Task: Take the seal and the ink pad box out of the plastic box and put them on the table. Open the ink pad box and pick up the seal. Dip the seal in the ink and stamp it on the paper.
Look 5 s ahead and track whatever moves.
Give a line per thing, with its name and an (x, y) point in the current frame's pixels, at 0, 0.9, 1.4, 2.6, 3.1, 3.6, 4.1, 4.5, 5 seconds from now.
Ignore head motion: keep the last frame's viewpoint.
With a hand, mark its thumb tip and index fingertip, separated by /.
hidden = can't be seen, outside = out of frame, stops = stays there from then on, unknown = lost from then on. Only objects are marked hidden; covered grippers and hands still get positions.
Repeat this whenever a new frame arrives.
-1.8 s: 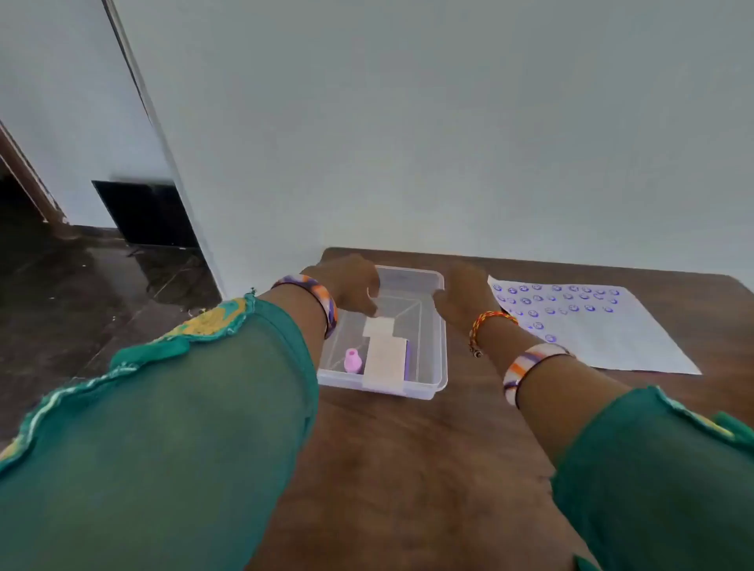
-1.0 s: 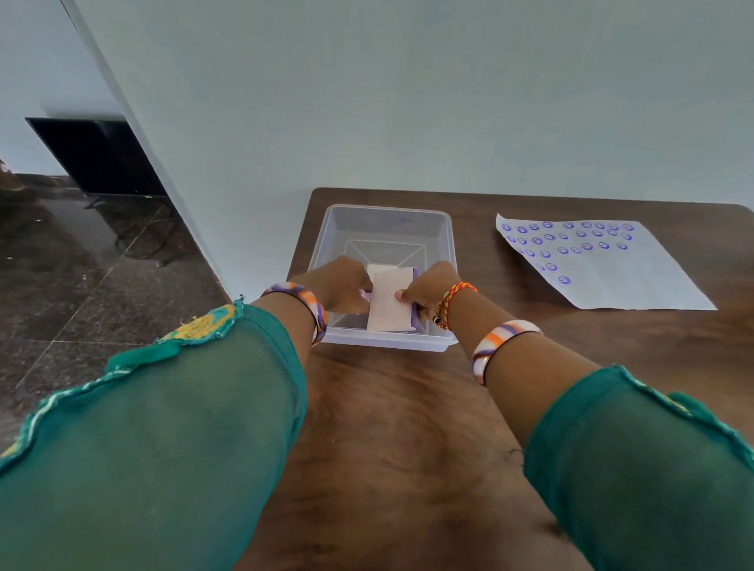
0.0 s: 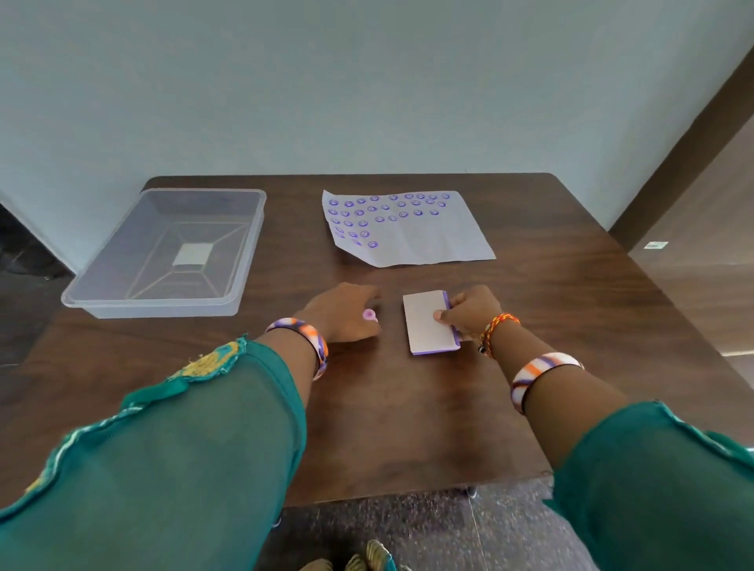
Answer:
small pink seal stamp: (370, 314) hidden hidden (382, 304) (443, 305) (482, 312) (462, 278) (455, 265) (447, 249)
purple ink pad box: (435, 325) (440, 321) (454, 321) (449, 318) stops
white ink pad lid: (429, 321) (429, 320) (401, 326) stops
left hand: (375, 318)/(377, 295) (429, 349)/(415, 292) (404, 355)/(390, 292) (369, 330)/(360, 319) (432, 358)/(391, 289) (447, 360)/(429, 282) (447, 354)/(437, 294) (446, 354)/(439, 294) (409, 251)/(389, 216)
right hand: (430, 312)/(441, 317) (451, 305)/(449, 303) (470, 308)/(470, 305) (386, 300)/(379, 307) (440, 306)/(438, 311) (478, 313)/(475, 317) (469, 270)/(467, 290) (441, 293)/(449, 285) (453, 244)/(448, 257)

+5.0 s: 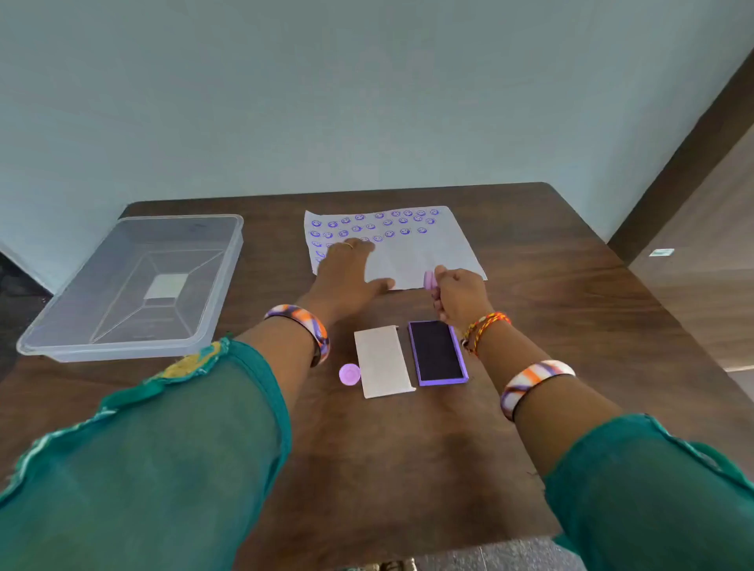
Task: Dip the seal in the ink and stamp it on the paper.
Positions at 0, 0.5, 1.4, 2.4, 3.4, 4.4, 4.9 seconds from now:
small pink seal stamp: (430, 281) (377, 238) (373, 238) (446, 310) (449, 277) (385, 236) (415, 229)
left hand: (392, 281)/(370, 242) (370, 274)/(349, 234) (370, 275)/(346, 237) (436, 382)/(414, 306) (415, 292)/(396, 253) (378, 269)/(358, 236) (378, 268)/(358, 234)
right hand: (439, 272)/(432, 289) (378, 237)/(373, 240) (377, 234)/(377, 234) (455, 304)/(448, 320) (450, 282)/(449, 286) (387, 232)/(385, 230) (386, 240)/(386, 232)

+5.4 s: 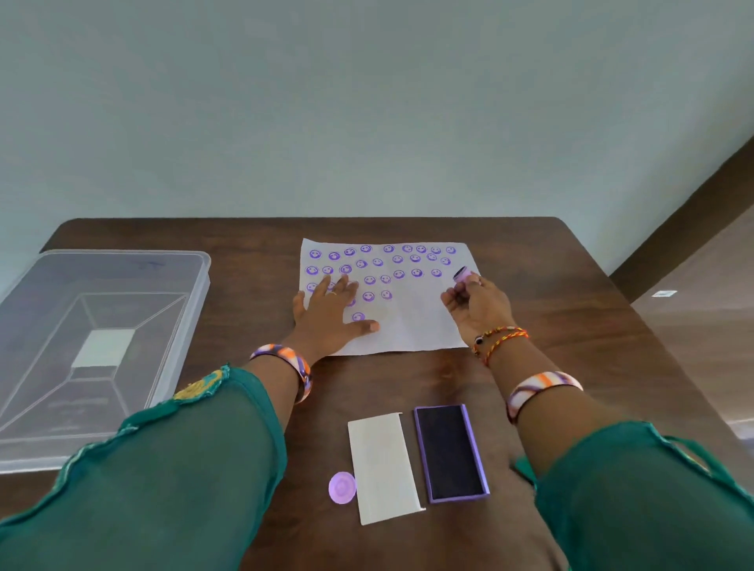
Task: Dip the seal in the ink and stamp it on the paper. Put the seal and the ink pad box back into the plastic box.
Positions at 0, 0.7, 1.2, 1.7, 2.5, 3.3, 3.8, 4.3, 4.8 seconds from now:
small pink seal stamp: (463, 277) (406, 387) (346, 479) (338, 509) (311, 465) hidden hidden hidden hidden
round pink seal cap: (343, 487) (343, 487) (341, 487) (343, 484) (311, 470) hidden hidden hidden hidden
white ink pad lid: (384, 467) (384, 467) (384, 467) (384, 467) (384, 467) (401, 441) (435, 441) (431, 434) (438, 437)
left hand: (377, 319)/(357, 277) (348, 420)/(336, 376) (357, 515)/(326, 429) (345, 495)/(335, 452) (322, 477)/(303, 444) (413, 491)/(398, 407) (442, 495)/(440, 403) (438, 483)/(437, 394) (445, 483)/(445, 391)
right hand: (466, 276)/(458, 277) (402, 373)/(401, 375) (355, 470)/(337, 459) (356, 496)/(329, 499) (379, 448)/(367, 411) (480, 454)/(475, 445) stops

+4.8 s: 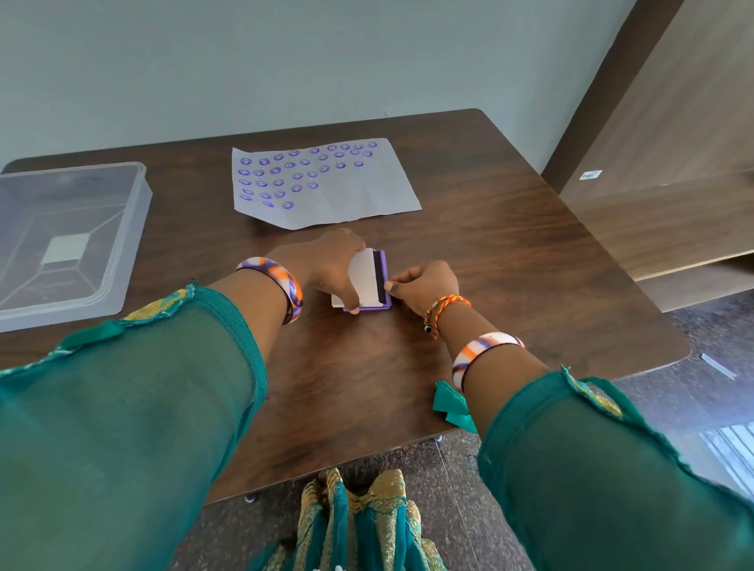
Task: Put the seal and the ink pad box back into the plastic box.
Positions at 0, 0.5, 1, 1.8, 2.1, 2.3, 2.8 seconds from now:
small pink seal stamp: hidden hidden (249, 315) (88, 260) (25, 279) (25, 286) hidden
round pink seal cap: hidden hidden hidden (96, 269) (33, 288) hidden hidden
purple ink pad box: (373, 280) (370, 281) (345, 285) (59, 270) outside outside outside
white ink pad lid: (358, 279) (363, 280) (341, 283) (77, 265) outside outside outside
left hand: (361, 305)/(362, 245) (368, 310)/(369, 252) (316, 304)/(300, 259) (88, 267)/(96, 262) (27, 289)/(35, 283) (24, 289)/(33, 287) (36, 298)/(54, 280)
right hand: (388, 280)/(389, 284) (376, 271)/(392, 286) (357, 282)/(373, 279) (187, 262)/(191, 265) (83, 247)/(101, 257) (66, 251)/(105, 245) (68, 278)/(100, 271)

